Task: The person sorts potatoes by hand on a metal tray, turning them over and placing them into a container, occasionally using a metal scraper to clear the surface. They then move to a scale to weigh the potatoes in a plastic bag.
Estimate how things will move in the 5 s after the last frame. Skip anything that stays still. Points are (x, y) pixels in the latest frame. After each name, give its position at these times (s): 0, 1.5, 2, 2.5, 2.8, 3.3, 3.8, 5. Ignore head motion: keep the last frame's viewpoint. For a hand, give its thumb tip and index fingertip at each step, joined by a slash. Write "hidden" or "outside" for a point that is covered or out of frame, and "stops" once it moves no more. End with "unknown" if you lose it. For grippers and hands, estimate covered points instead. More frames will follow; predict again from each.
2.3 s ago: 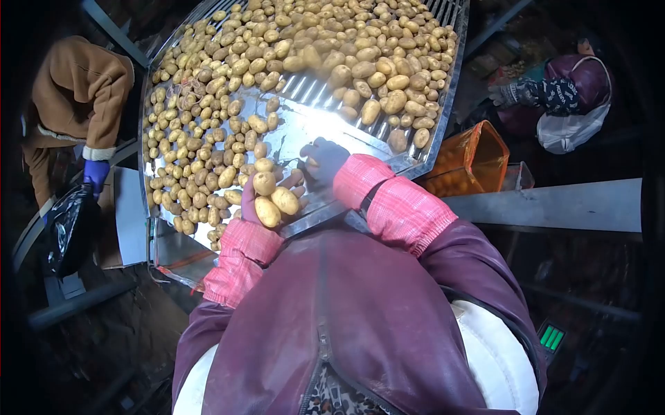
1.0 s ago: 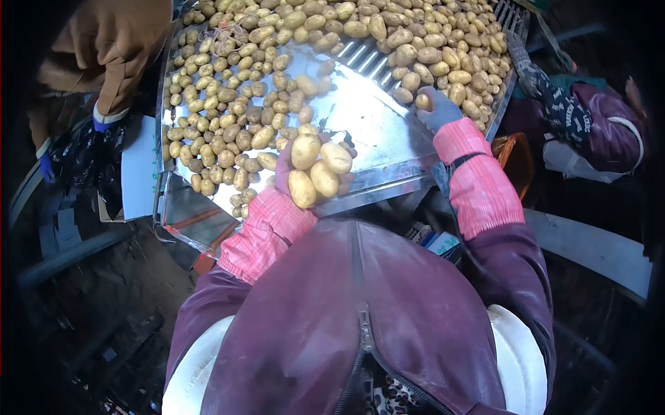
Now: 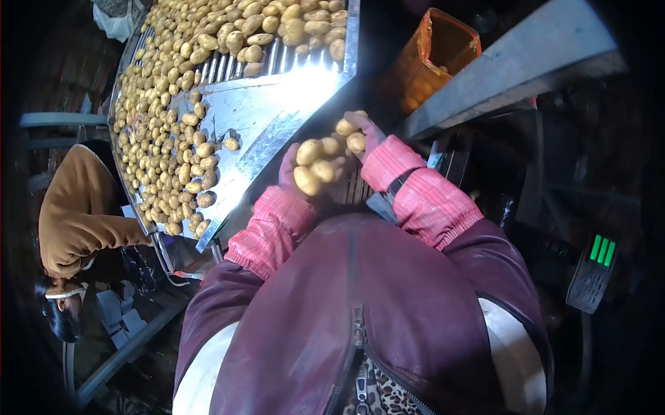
left hand: (296, 145)/(325, 143) (254, 159)/(235, 139) (203, 210)/(185, 199) (221, 171)/(205, 153) (206, 201)/(191, 190) (214, 202)/(209, 192) (209, 197)/(201, 190) (192, 157)/(183, 149)
right hand: (351, 116)/(347, 122) (324, 115)/(315, 93) (263, 119)/(260, 103) (265, 117)/(263, 105) (264, 120)/(260, 108) (201, 126)/(182, 114) (219, 63)/(222, 38) (239, 65)/(231, 52)

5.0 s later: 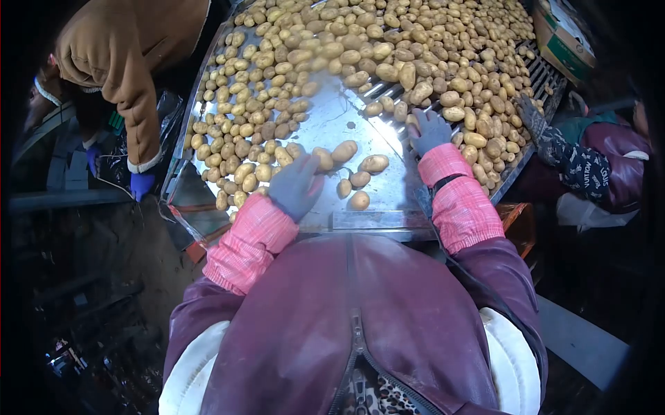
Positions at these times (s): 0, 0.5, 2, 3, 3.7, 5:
handful of yellow potatoes: (321, 160) (306, 187) (289, 195) (286, 205) (425, 297) hidden
small handful of yellow potatoes: hidden hidden (416, 160) (370, 190) (438, 308) hidden
left hand: (321, 180)/(319, 164) (309, 171)/(323, 167) (265, 172)/(298, 160) (268, 179)/(303, 173) (444, 279)/(444, 293) (297, 241)/(297, 223)
right hand: (410, 128)/(415, 110) (368, 150)/(376, 136) (416, 151)/(418, 138) (362, 189)/(370, 181) (448, 303)/(438, 290) (396, 202)/(403, 188)

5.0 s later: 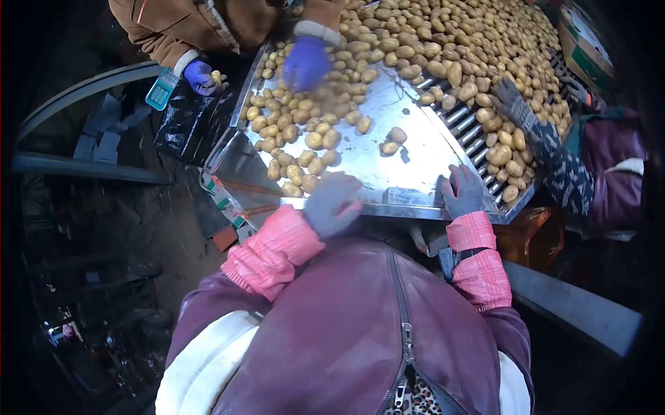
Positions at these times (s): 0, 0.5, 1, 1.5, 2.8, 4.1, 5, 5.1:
handful of yellow potatoes: hidden hidden hidden hidden (347, 138) (358, 140) (351, 150) (350, 154)
left hand: (359, 204)/(360, 186) (325, 139)/(321, 124) (326, 183)/(321, 190) (368, 148)/(367, 146) (329, 118)/(352, 118) (344, 109)/(370, 114) (333, 122)/(359, 126) (335, 123)/(360, 130)
right hand: (448, 180)/(454, 168) (448, 179)/(453, 172) (445, 183)/(449, 177) (441, 130)/(441, 113) (418, 75)/(420, 64) (449, 110)/(446, 97) (469, 122)/(473, 114) (459, 124)/(466, 115)

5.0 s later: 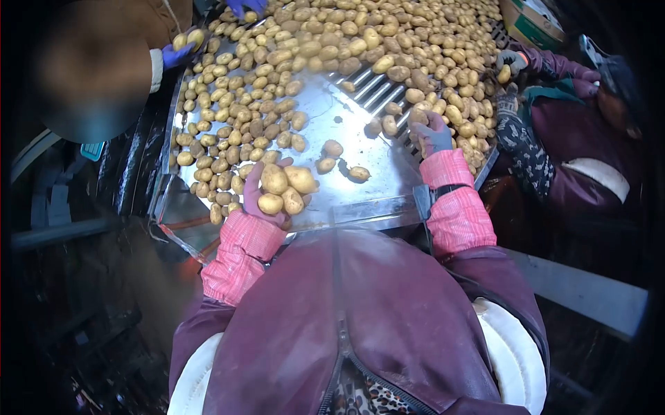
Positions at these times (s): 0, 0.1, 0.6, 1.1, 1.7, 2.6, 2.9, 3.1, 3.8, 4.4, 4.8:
handful of yellow potatoes: (285, 188) (285, 192) (289, 198) (421, 248) hidden hidden hidden hidden hidden hidden hidden
small handful of yellow potatoes: (418, 119) (405, 117) (318, 158) (445, 245) hidden hidden hidden hidden hidden hidden hidden
left hand: (260, 163)/(289, 157) (263, 164)/(291, 161) (272, 167)/(302, 171) (436, 220)/(440, 241) (480, 317)/(472, 317) (295, 212)/(287, 193) (302, 132)/(288, 104) (299, 161)/(290, 130) (206, 147)/(198, 138) (317, 188)/(315, 181) (303, 178)/(306, 166)
right hand: (408, 124)/(412, 112) (398, 126)/(404, 113) (319, 166)/(316, 149) (441, 253)/(444, 232) (458, 335)/(460, 329) (402, 192)/(407, 180) (402, 193)/(407, 181) (402, 194)/(407, 182) (402, 196)/(405, 186) (379, 189)/(380, 169) (351, 191)/(343, 174)

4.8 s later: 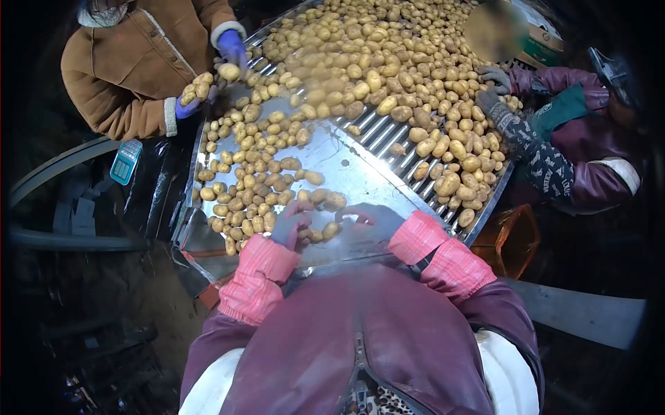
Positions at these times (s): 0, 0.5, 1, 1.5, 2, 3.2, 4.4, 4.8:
left hand: (309, 217)/(313, 206) (324, 206)/(333, 207) (328, 215)/(335, 216) (331, 224)/(337, 222) (324, 231)/(329, 228) (383, 228)/(388, 222) (299, 230)/(308, 228) (296, 225)/(311, 225)
right hand: (353, 229)/(347, 214) (443, 167)/(451, 151) (371, 195)/(375, 169) (446, 189)/(448, 181) (414, 180)/(411, 156) (406, 242)/(399, 224) (373, 208)/(377, 196) (352, 213)/(349, 191)

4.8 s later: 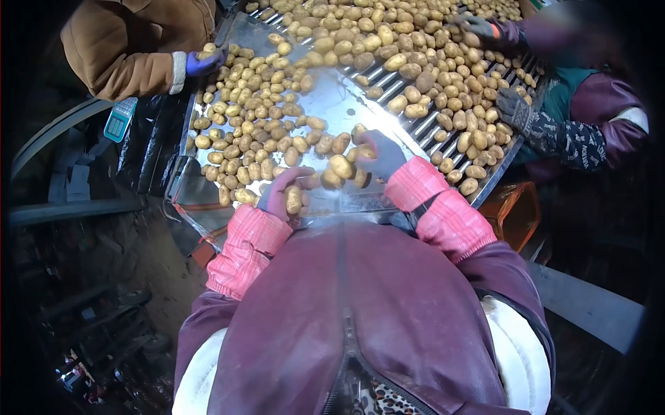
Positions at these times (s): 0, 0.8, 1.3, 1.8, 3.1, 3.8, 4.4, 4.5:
handful of yellow potatoes: (294, 199) (295, 182) (304, 178) (307, 177) (300, 183) (291, 172) (395, 227) (426, 252)
small handful of yellow potatoes: hidden hidden hidden hidden (365, 178) (388, 104) (427, 237) (447, 265)
left hand: (295, 170)/(311, 171) (270, 152)/(303, 154) (285, 148)/(315, 156) (291, 148)/(324, 152) (280, 159)/(311, 160) (278, 145)/(302, 152) (402, 198)/(418, 219) (441, 229)/(444, 250)
right hand: (356, 162)/(354, 139) (376, 121)/(379, 98) (390, 119)/(391, 100) (375, 131)/(377, 125) (362, 189)/(366, 173) (376, 112)/(389, 95) (422, 243)/(416, 219) (442, 268)/(440, 248)

